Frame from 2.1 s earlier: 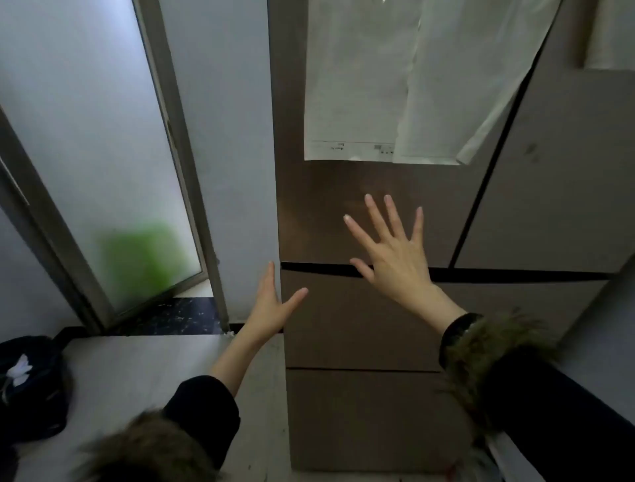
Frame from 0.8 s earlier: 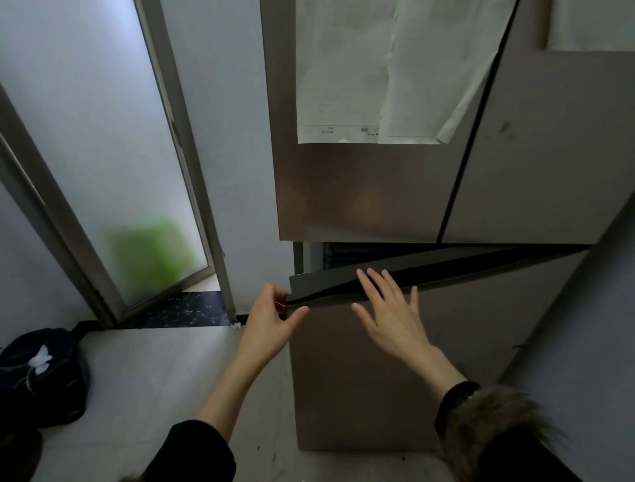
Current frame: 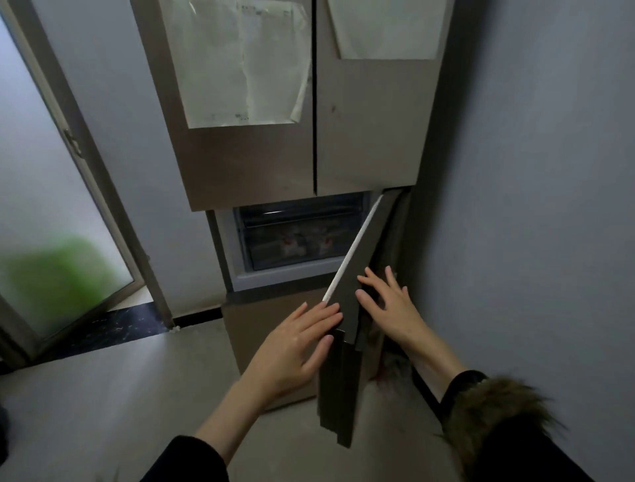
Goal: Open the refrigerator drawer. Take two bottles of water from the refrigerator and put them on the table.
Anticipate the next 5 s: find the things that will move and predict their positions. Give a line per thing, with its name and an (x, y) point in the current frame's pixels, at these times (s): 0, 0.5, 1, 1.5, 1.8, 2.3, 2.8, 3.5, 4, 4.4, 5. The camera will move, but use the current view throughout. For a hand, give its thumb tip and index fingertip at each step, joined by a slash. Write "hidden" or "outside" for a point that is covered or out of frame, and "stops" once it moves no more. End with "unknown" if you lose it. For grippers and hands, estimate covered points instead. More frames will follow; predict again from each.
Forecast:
brown refrigerator compartment door: (365, 293) (422, 311) (471, 297) (496, 292) (467, 281) stops
clear plastic refrigerator drawer: (300, 241) (300, 241) (300, 241) (300, 241) (300, 241) (300, 241) (300, 241) (307, 240) (313, 250) (317, 258) (321, 267)
left hand: (334, 334)/(345, 308) (441, 371)/(442, 325) (568, 381)/(571, 330) (466, 319)/(466, 281) (361, 292)/(355, 260) (287, 262)/(279, 248) (253, 247)/(263, 247) (249, 236)/(264, 233) (247, 253)/(266, 254) (248, 269)/(269, 274) (251, 283)/(274, 288)
right hand: (355, 289)/(355, 272) (471, 337)/(458, 309) (598, 337)/(597, 308) (517, 302)/(518, 267) (405, 284)/(404, 250) (324, 257)/(328, 240) (345, 234)/(338, 242) (355, 220)/(340, 222) (363, 232)/(352, 240) (371, 244)/(362, 254) (380, 257)/(368, 266)

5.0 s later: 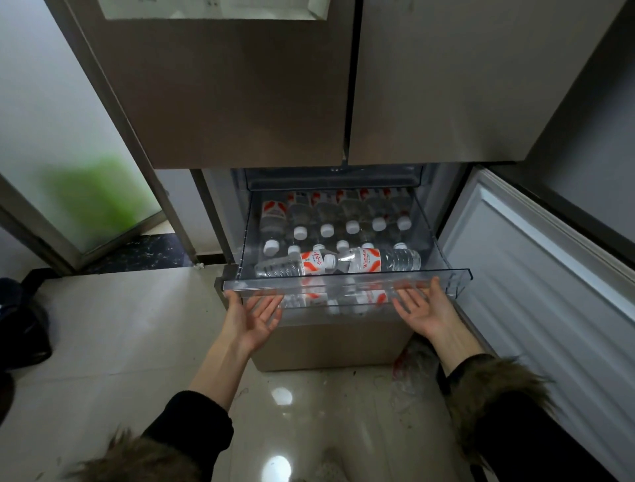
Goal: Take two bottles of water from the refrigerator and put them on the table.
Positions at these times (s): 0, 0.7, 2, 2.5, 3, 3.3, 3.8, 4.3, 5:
water bottle with red-white label: (296, 264) (296, 264) (311, 255) (303, 225) (119, 215) outside hidden hidden hidden
water bottle with red-white label: (375, 260) (375, 260) (370, 248) (372, 211) (217, 170) outside hidden hidden hidden
left hand: (230, 286)/(267, 289) (296, 235)/(305, 240) (322, 266)/(319, 246) (309, 238)/(297, 203) (103, 185)/(80, 174) outside unknown
right hand: (429, 273)/(407, 278) (386, 234)/(380, 238) (365, 272)/(361, 245) (363, 238)/(367, 203) (220, 161)/(219, 140) outside unknown

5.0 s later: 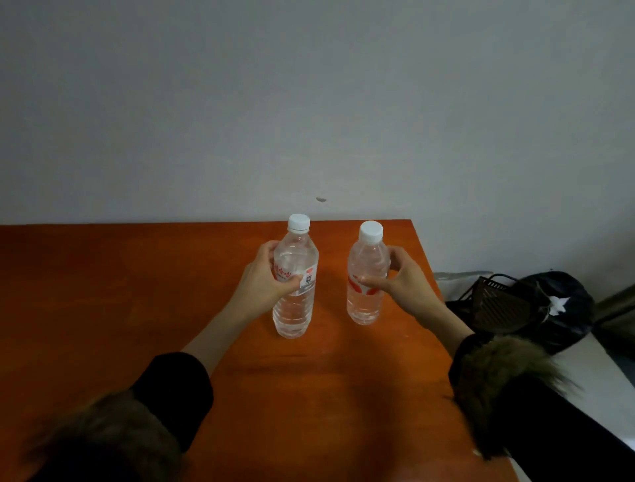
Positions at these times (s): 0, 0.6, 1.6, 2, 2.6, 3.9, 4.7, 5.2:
water bottle with red-white label: (295, 278) (308, 245) (307, 245) (310, 252) stops
water bottle with red-white label: (367, 275) (347, 246) (337, 243) stops
left hand: (304, 278)/(282, 238) (311, 253)/(300, 218) (313, 244)/(286, 214) (376, 252)/(355, 184) unknown
right hand: (357, 276)/(373, 247) (344, 246)/(347, 224) (334, 248)/(354, 222) (442, 266)/(476, 200) unknown

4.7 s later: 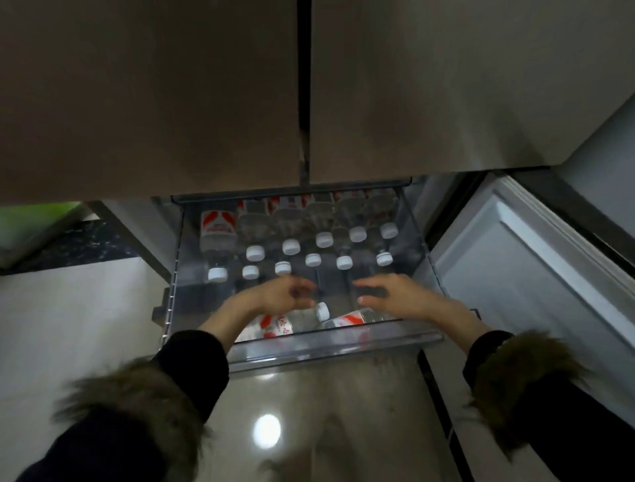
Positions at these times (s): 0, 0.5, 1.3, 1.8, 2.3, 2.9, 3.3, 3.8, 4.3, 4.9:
water bottle with red-white label: (273, 326) (275, 326) (268, 314) (255, 290) (266, 273) (265, 283) (188, 295) hidden hidden hidden
water bottle with red-white label: (357, 321) (359, 322) (358, 321) (346, 281) (327, 269) (326, 275) (299, 262) hidden hidden hidden
left hand: (315, 304)/(316, 287) (316, 304)/(315, 299) (301, 298)/(296, 291) (287, 277)/(275, 240) (286, 272)/(264, 225) (283, 285)/(250, 249) (201, 284)/(145, 225) unknown
right hand: (356, 300)/(350, 278) (351, 327)/(340, 317) (345, 324)/(340, 317) (340, 289)/(339, 258) (325, 285)/(330, 242) (311, 281)/(330, 242) (280, 262)/(302, 189) outside unknown

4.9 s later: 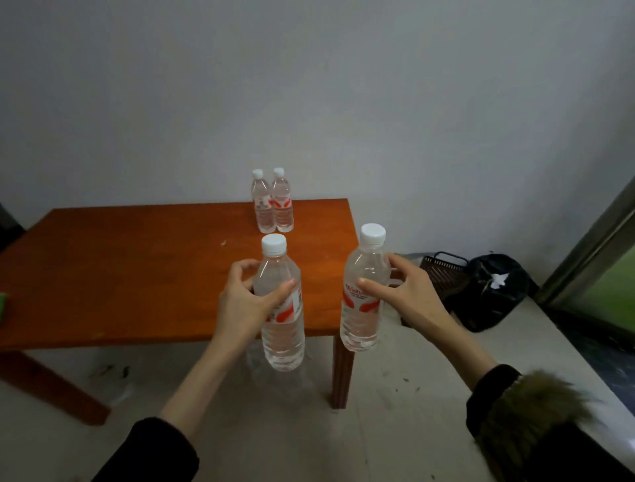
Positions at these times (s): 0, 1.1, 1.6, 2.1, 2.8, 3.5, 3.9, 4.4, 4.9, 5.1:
water bottle with red-white label: (280, 304) (250, 202) (253, 196) (255, 199) (248, 179) hidden hidden hidden hidden hidden
water bottle with red-white label: (364, 289) (268, 197) (270, 193) (272, 195) (266, 183) hidden hidden hidden hidden hidden
left hand: (297, 282)/(262, 258) (263, 203)/(247, 194) (267, 198)/(249, 191) (267, 202)/(251, 193) (310, 151)/(308, 125) (545, 316)/(578, 263) unknown
right hand: (356, 279)/(364, 253) (269, 207)/(275, 196) (271, 203)/(279, 192) (274, 204)/(284, 195) (333, 159)/(351, 131) outside unknown

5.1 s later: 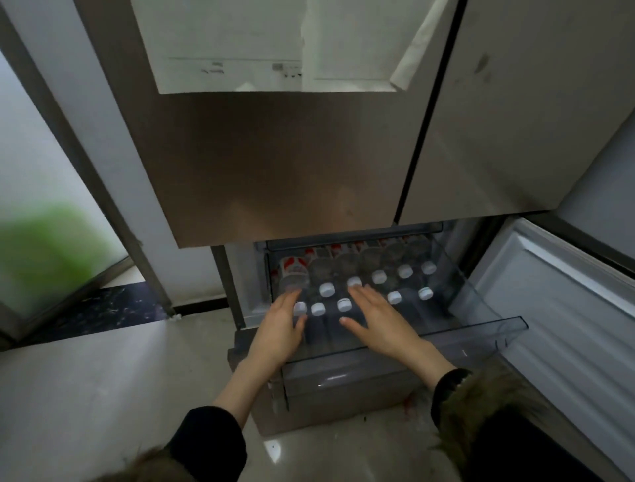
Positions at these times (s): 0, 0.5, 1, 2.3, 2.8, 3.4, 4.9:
water bottle with red-white label: (295, 275) (296, 278) (302, 281) (313, 315) (308, 314) (301, 298) hidden
water bottle with red-white label: (320, 266) (322, 267) (331, 271) (350, 309) (342, 310) (347, 296) hidden
left hand: (306, 316)/(301, 285) (313, 302)/(294, 296) (321, 301)/(292, 300) (317, 277)/(304, 270) (316, 316)/(303, 279) (318, 288)/(289, 256) unknown
right hand: (339, 316)/(349, 281) (322, 283)/(320, 285) (324, 287)/(330, 289) (340, 280)/(350, 274) (338, 321)/(339, 277) (339, 297)/(348, 266) unknown

